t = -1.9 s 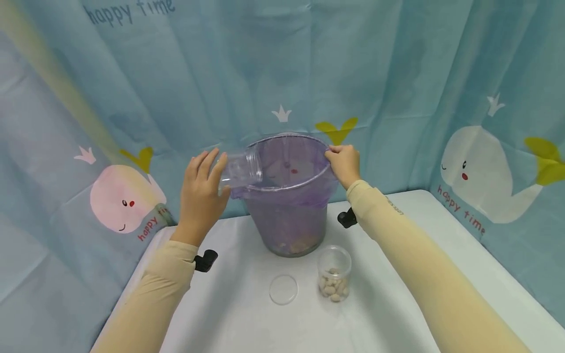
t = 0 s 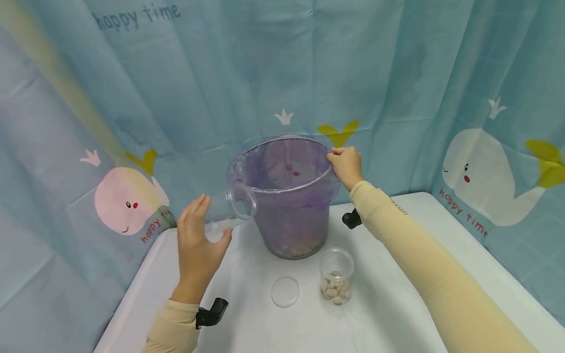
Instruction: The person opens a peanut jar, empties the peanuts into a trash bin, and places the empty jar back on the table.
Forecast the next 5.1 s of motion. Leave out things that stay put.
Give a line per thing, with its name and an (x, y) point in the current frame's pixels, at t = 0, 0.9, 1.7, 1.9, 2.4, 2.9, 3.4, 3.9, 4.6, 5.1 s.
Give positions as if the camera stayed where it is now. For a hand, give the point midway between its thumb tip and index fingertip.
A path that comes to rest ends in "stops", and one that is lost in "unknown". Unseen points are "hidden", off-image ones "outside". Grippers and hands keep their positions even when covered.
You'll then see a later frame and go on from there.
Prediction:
empty clear plastic jar: (228, 211) (232, 232) (233, 243) (232, 245) (230, 249) (231, 251) (232, 257) (233, 260) (233, 267) (233, 270)
left hand: (210, 215) (218, 239) (219, 249) (219, 252) (219, 255) (220, 259) (221, 265) (223, 268) (223, 275) (225, 279)
right hand: (325, 150) (325, 151) (327, 152) (326, 152) (324, 149) (331, 158) (341, 181) (334, 207) (334, 220) (339, 228)

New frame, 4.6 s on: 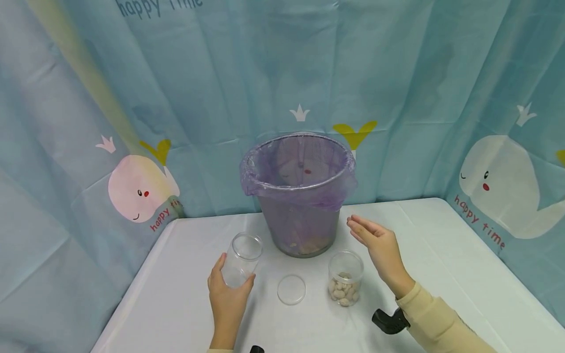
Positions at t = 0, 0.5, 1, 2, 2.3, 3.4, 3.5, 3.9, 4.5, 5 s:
empty clear plastic jar: (241, 261) (241, 264) (243, 270) (247, 273) stops
left hand: (231, 269) (233, 272) (235, 278) (240, 281) (240, 282) (241, 284) (241, 285) (240, 286) (238, 313) (268, 308)
right hand: (347, 221) (352, 229) (355, 235) (357, 241) (358, 243) (359, 247) (359, 247) (358, 249) (359, 251) (357, 255)

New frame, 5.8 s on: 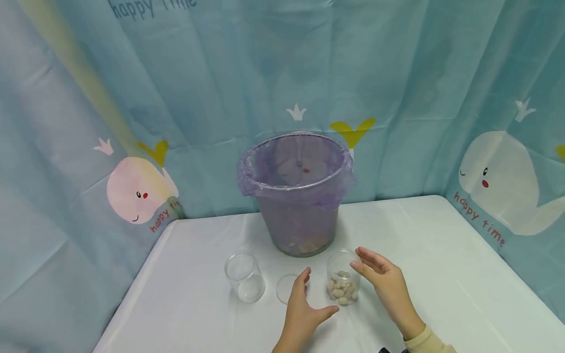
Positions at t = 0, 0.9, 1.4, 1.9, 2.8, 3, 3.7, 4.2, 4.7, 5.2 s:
clear plastic jar of peanuts: (343, 279) (342, 279) (342, 278) (340, 277) (324, 266) (323, 265) (317, 261) (316, 256) (318, 258) (321, 258)
clear plastic screw lid: (344, 264) (344, 264) (344, 264) (345, 262) (334, 255) (334, 255) (328, 250) (329, 245) (332, 248) (335, 249)
left hand: (319, 290) (335, 284) (339, 284) (337, 284) (316, 273) (314, 272) (305, 269) (303, 263) (304, 264) (309, 267)
right hand: (351, 255) (350, 258) (350, 259) (350, 258) (340, 255) (338, 254) (334, 249) (329, 245) stops

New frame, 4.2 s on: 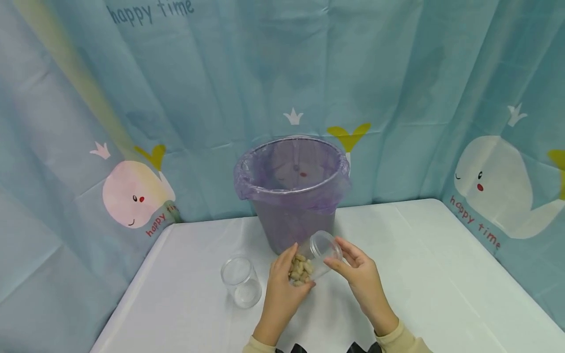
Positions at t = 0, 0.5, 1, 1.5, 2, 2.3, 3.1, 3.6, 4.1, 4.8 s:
clear plastic screw lid: (326, 249) (329, 252) (332, 253) (332, 252) (332, 253) (331, 253) (335, 255) stops

